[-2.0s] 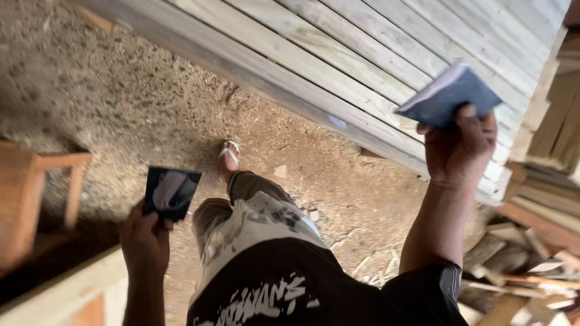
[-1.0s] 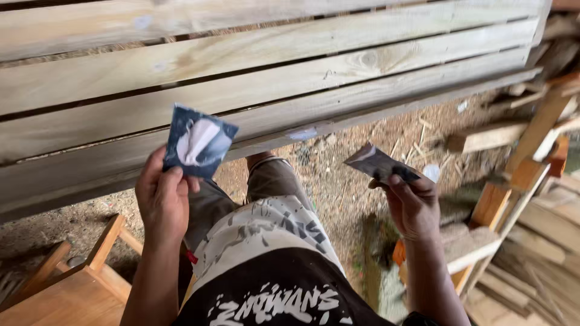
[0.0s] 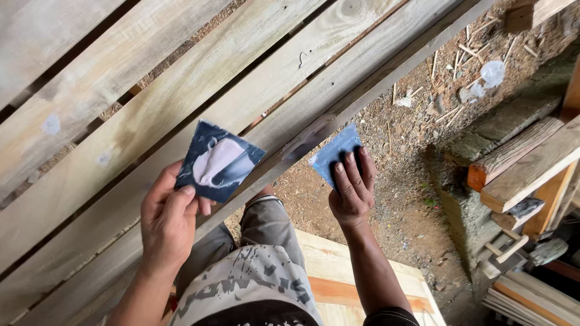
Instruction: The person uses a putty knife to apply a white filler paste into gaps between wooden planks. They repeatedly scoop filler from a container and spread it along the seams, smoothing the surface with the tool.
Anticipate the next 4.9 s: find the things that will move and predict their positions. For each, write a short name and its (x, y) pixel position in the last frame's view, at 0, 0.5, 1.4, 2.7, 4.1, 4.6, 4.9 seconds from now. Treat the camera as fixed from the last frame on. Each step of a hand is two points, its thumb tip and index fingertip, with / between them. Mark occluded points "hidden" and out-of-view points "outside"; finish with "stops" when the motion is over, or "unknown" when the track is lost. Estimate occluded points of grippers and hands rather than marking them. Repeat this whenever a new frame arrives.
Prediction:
dark metal scraper plate with a blob of filler: (218, 162) (215, 167) (194, 182) (161, 184) (149, 198) (208, 188) (221, 188)
dark flat putty knife blade: (337, 156) (326, 150) (357, 147) (318, 185) (362, 157) (359, 173) (333, 159)
left hand: (190, 188)/(200, 162) (183, 194)/(194, 165) (161, 213)/(171, 184) (127, 217)/(136, 187) (115, 231)/(125, 201) (182, 220)/(189, 191) (195, 220)/(198, 186)
right hand: (336, 168)/(336, 161) (327, 161)/(323, 153) (348, 168)/(355, 148) (333, 204)/(326, 193) (372, 160)/(368, 150) (359, 188)/(354, 181) (339, 182)/(327, 170)

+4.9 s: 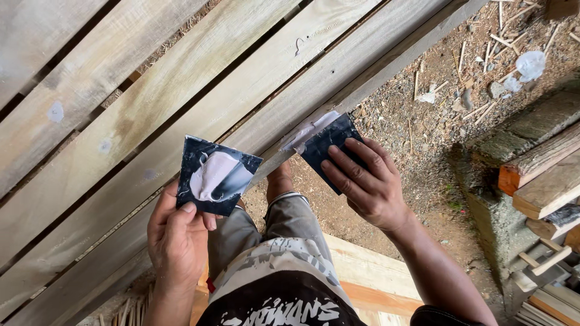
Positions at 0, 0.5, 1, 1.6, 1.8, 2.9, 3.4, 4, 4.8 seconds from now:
dark metal scraper plate with a blob of filler: (216, 177) (211, 180) (212, 174) (264, 190) (268, 201) (236, 243) (235, 218) (225, 187) (208, 187)
dark flat putty knife blade: (332, 149) (337, 154) (375, 156) (359, 218) (337, 239) (311, 202) (322, 228) (428, 156) (360, 130)
left hand: (188, 207)/(193, 174) (186, 212)/(190, 182) (185, 205)/(191, 174) (231, 215)/(241, 177) (234, 228)/(248, 191) (192, 238)/(208, 210) (199, 215)/(216, 195) (191, 200)/(203, 181) (176, 204)/(183, 185)
right hand: (338, 173)/(324, 161) (339, 174)/(325, 160) (388, 163)/(381, 159) (375, 235)/(363, 219) (347, 262)/(338, 238) (343, 213)/(338, 192) (339, 233)/(333, 222) (446, 171)/(442, 158) (319, 95)/(312, 101)

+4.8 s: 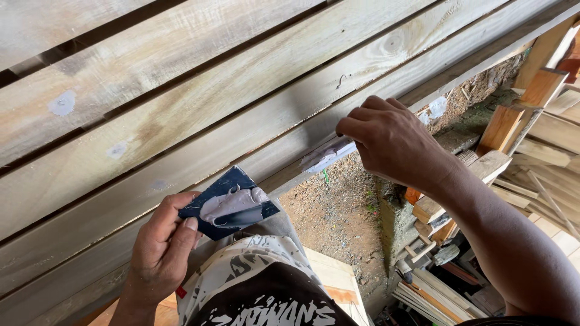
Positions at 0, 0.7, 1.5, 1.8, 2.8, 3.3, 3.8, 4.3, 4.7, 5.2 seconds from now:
dark metal scraper plate with a blob of filler: (229, 204) (232, 202) (239, 207) (241, 207) (238, 204) (212, 207) (197, 213) (196, 215) (201, 216) (207, 216)
dark flat putty knife blade: (390, 170) (349, 146) (366, 147) (372, 144) hidden hidden (324, 143) (317, 148) (333, 168) (354, 196)
left hand: (194, 222)/(201, 200) (195, 218)/(203, 198) (201, 221)/(210, 201) (204, 221)/(214, 201) (199, 218)/(205, 197) (174, 224)/(183, 203) (158, 232)/(166, 212) (159, 233)/(169, 213) (163, 234)/(175, 214) (168, 232)/(178, 212)
right hand: (354, 131)/(344, 134) (362, 150)/(352, 145) (375, 164)/(366, 153) (376, 163)/(372, 153) (367, 135)/(364, 134) (348, 146)/(350, 143) (339, 150)/(340, 149) (332, 153)/(333, 152) (323, 164)/(316, 159) (385, 201)/(373, 194)

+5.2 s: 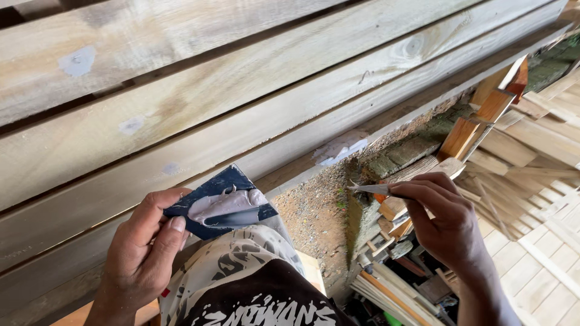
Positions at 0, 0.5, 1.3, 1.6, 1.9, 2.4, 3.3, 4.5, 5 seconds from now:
dark metal scraper plate with a blob of filler: (222, 204) (233, 215) (240, 224) (245, 225) (249, 227) (213, 271) (171, 294) outside outside
dark flat putty knife blade: (373, 189) (367, 179) (357, 165) (354, 167) (384, 184) (365, 202) (333, 199) outside outside
left hand: (180, 219)/(190, 197) (194, 232)/(203, 209) (203, 240)/(212, 217) (209, 240)/(219, 218) (217, 240)/(225, 220) (171, 298)/(184, 267) outside/(135, 294) outside outside
right hand: (404, 196)/(394, 188) (380, 199)/(368, 187) (358, 184)/(353, 177) (358, 185)/(350, 177) (385, 196)/(381, 192) (373, 213)/(372, 204) (353, 211)/(339, 204) outside outside

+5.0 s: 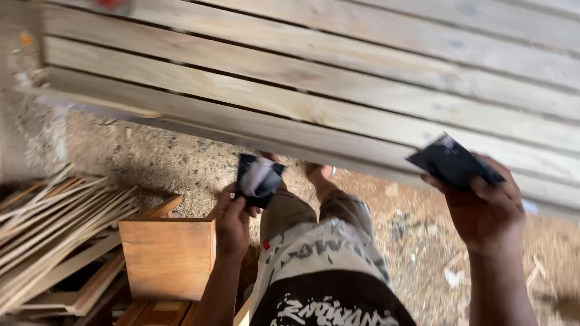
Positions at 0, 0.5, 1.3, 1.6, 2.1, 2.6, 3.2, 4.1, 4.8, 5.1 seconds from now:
dark metal scraper plate with a blob of filler: (258, 179) (233, 161) (233, 137) (242, 125) (248, 132) (245, 131) (242, 142) (292, 195) (297, 198) (303, 193)
dark flat putty knife blade: (451, 164) (385, 142) (343, 125) (340, 130) (338, 128) (334, 126) (348, 109) (346, 107) (330, 105) (348, 96)
left hand: (240, 198)/(243, 183) (211, 175)/(221, 164) (213, 151)/(218, 137) (219, 138)/(226, 126) (224, 145)/(231, 130) (222, 142)/(230, 128) (231, 162)/(231, 150) (288, 217)/(284, 205) (296, 221)/(290, 208) (300, 215)/(295, 201)
right hand: (476, 183)/(473, 160) (405, 154)/(398, 141) (337, 136)/(329, 126) (336, 143)/(329, 135) (331, 142)/(327, 131) (330, 137)/(324, 128) (355, 124)/(339, 115) (361, 117)/(344, 122) (346, 113)/(332, 119) (359, 102)/(344, 104)

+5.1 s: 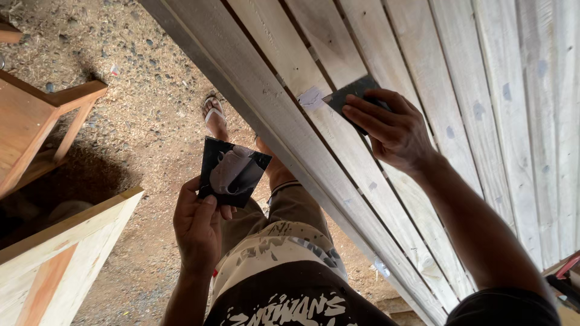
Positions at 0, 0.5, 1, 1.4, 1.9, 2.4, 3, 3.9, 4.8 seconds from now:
dark metal scraper plate with a blob of filler: (232, 173) (270, 157) (284, 175) (299, 173) (301, 154) (260, 126) (256, 96) (249, 99) (235, 104)
dark flat putty knife blade: (356, 102) (352, 137) (343, 179) (384, 166) (366, 160) (352, 118) (335, 109) (336, 99) (327, 106)
left hand: (212, 197)/(215, 176) (243, 182)/(251, 162) (256, 193)/(263, 170) (258, 185)/(273, 167) (264, 170)/(280, 149) (229, 146)/(236, 118) (226, 122)/(232, 95) (224, 115)/(230, 87) (208, 136)/(211, 109)
right hand: (359, 117)/(347, 108) (375, 151)/(361, 134) (352, 203)/(349, 192) (413, 172)/(407, 167) (386, 163)/(389, 160) (362, 131)/(352, 122) (340, 126)/(324, 122) (342, 118)/(329, 113) (342, 113)/(343, 108)

